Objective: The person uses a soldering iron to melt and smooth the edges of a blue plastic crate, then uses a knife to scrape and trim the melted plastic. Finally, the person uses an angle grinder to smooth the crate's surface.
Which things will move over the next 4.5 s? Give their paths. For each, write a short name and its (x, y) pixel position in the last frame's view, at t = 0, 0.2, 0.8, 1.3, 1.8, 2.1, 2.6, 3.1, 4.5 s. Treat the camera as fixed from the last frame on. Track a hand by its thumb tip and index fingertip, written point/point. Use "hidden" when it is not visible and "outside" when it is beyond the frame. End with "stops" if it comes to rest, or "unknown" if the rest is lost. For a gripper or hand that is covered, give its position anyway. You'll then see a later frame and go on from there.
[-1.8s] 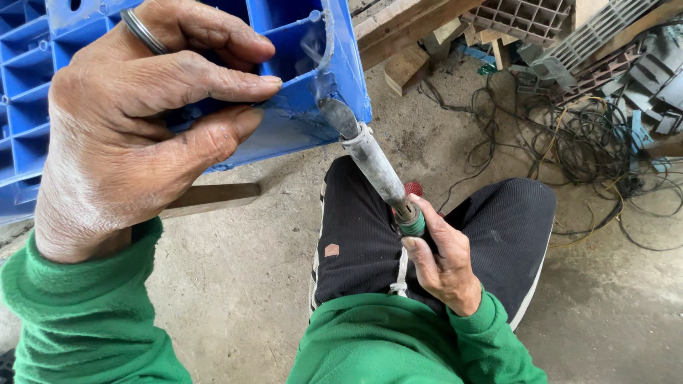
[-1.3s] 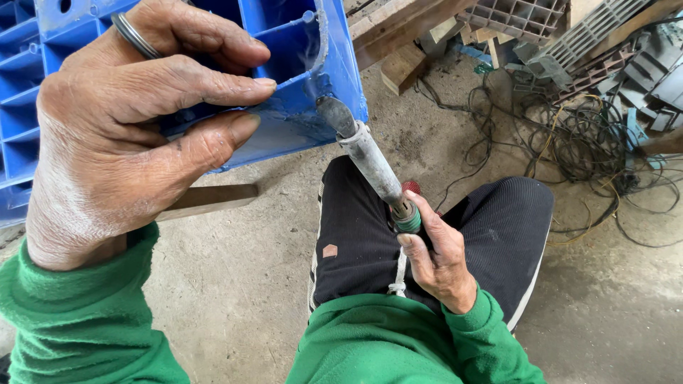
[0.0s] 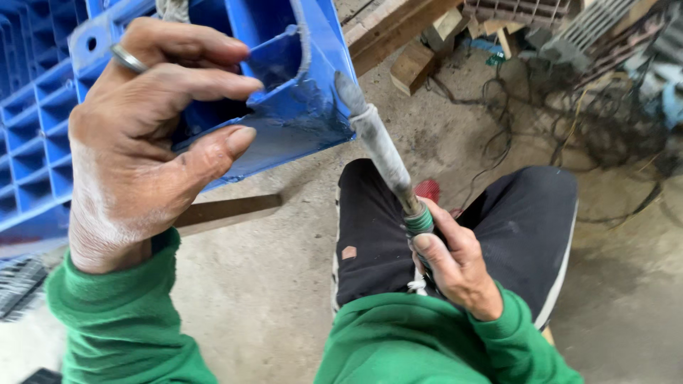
soldering iron with green grip: (400, 183) (403, 202) (382, 218) (381, 215) (378, 212) (378, 207) (376, 207) (387, 199) (393, 187)
left hand: (253, 131)/(249, 85) (259, 130)/(250, 93) (265, 137)/(258, 91) (265, 134)/(255, 92) (263, 128)/(251, 89) (265, 134)/(255, 94) (269, 137)/(262, 98) (266, 133)/(259, 96) (268, 135)/(256, 100)
right hand: (418, 238)/(414, 198) (427, 258)/(414, 219) (413, 272)/(389, 238) (410, 268)/(390, 231) (406, 263)/(385, 224) (406, 260)/(386, 223) (400, 265)/(387, 222) (408, 242)/(420, 205) (410, 222)/(424, 187)

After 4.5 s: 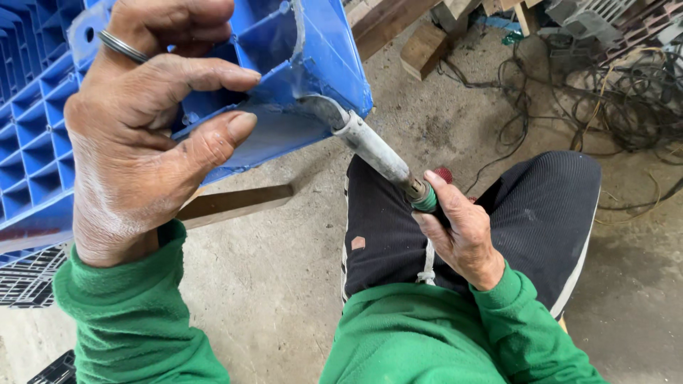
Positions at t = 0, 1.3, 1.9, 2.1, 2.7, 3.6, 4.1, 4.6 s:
soldering iron with green grip: (398, 174) (391, 180) (397, 179) (407, 166) (412, 148) (410, 153) (384, 219) (367, 226)
left hand: (258, 120)/(244, 83) (260, 118)/(239, 68) (257, 119)/(241, 76) (261, 116)/(245, 77) (265, 105)/(253, 69) (258, 106)/(241, 62) (157, 91)/(125, 43) (220, 5)/outside
right hand: (416, 209)/(430, 173) (410, 232)/(406, 188) (418, 218)/(427, 184) (432, 202)/(439, 167) (445, 178)/(448, 139) (438, 201)/(428, 162) (412, 277)/(387, 251) (383, 293)/(359, 267)

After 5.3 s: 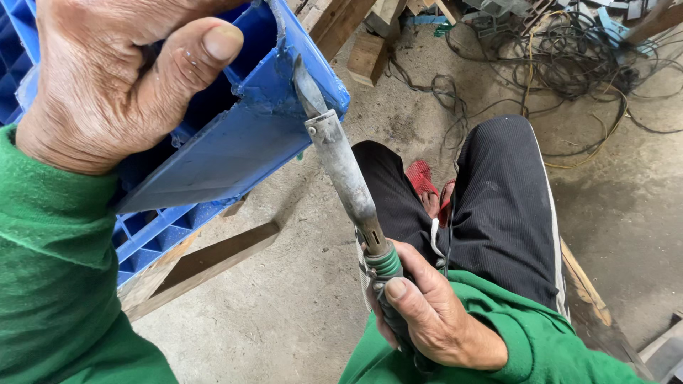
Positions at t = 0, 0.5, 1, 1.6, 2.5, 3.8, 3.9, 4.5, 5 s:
soldering iron with green grip: (364, 213) (373, 211) (367, 211) (390, 174) (395, 150) (401, 147) (400, 145) (393, 139) (392, 144)
left hand: (228, 46)/(232, 23) (238, 42)/(255, 6) (220, 43)/(243, 6) (232, 49)/(238, 26) (234, 23)/outside (226, 21)/outside (226, 27)/(242, 6) (224, 15)/outside (238, 13)/outside
right hand: (398, 282)/(365, 253) (409, 272)/(372, 249) (409, 272)/(371, 248) (422, 215)/(425, 179) (420, 186)/(418, 146) (427, 178)/(426, 144) (426, 176)/(422, 142) (421, 176)/(409, 138) (421, 182)/(408, 145)

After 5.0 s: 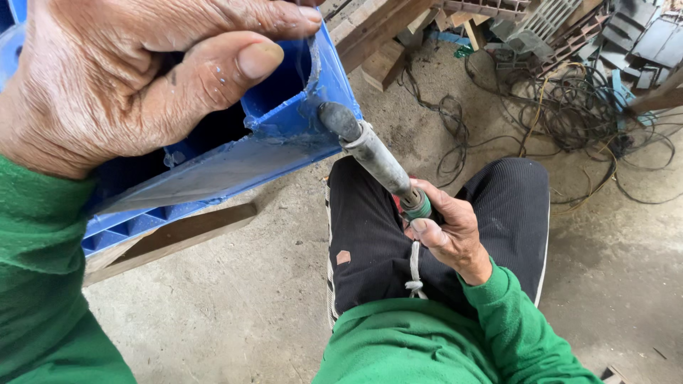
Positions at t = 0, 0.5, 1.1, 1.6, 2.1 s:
soldering iron with green grip: (395, 178) (393, 207) (397, 199) (412, 182) (400, 184)
left hand: (272, 49)/(293, 15) (255, 49)/(279, 23) (259, 52)/(281, 29) (248, 66)/(281, 50) (238, 78)/(276, 65)
right hand: (416, 224)/(410, 182) (428, 259)/(396, 230) (423, 238)/(428, 203) (432, 218)/(448, 183) (418, 218)/(433, 185)

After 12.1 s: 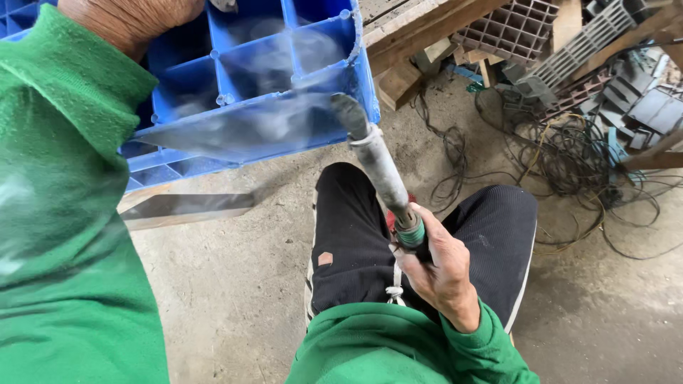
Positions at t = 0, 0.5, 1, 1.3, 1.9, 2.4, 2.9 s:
soldering iron with green grip: (393, 194) (398, 176) (435, 188) (438, 192) (450, 183) (450, 180) (457, 175)
small gray rag: (223, 4) (222, 23) (220, 52) (361, 86) (371, 67) (366, 68) (362, 69)
left hand: (243, 13)/(240, 18) (195, 27)/(194, 35) (224, 73)/(221, 32) (337, 129)/(365, 88) (320, 111)/(334, 89) (343, 124)/(351, 110) (332, 119)/(347, 102)
right hand: (397, 244)/(416, 206) (398, 221)/(423, 183) (428, 227)/(436, 201) (432, 230)/(436, 205) (439, 225)/(445, 199) (438, 223)/(444, 197) (444, 221)/(450, 197)

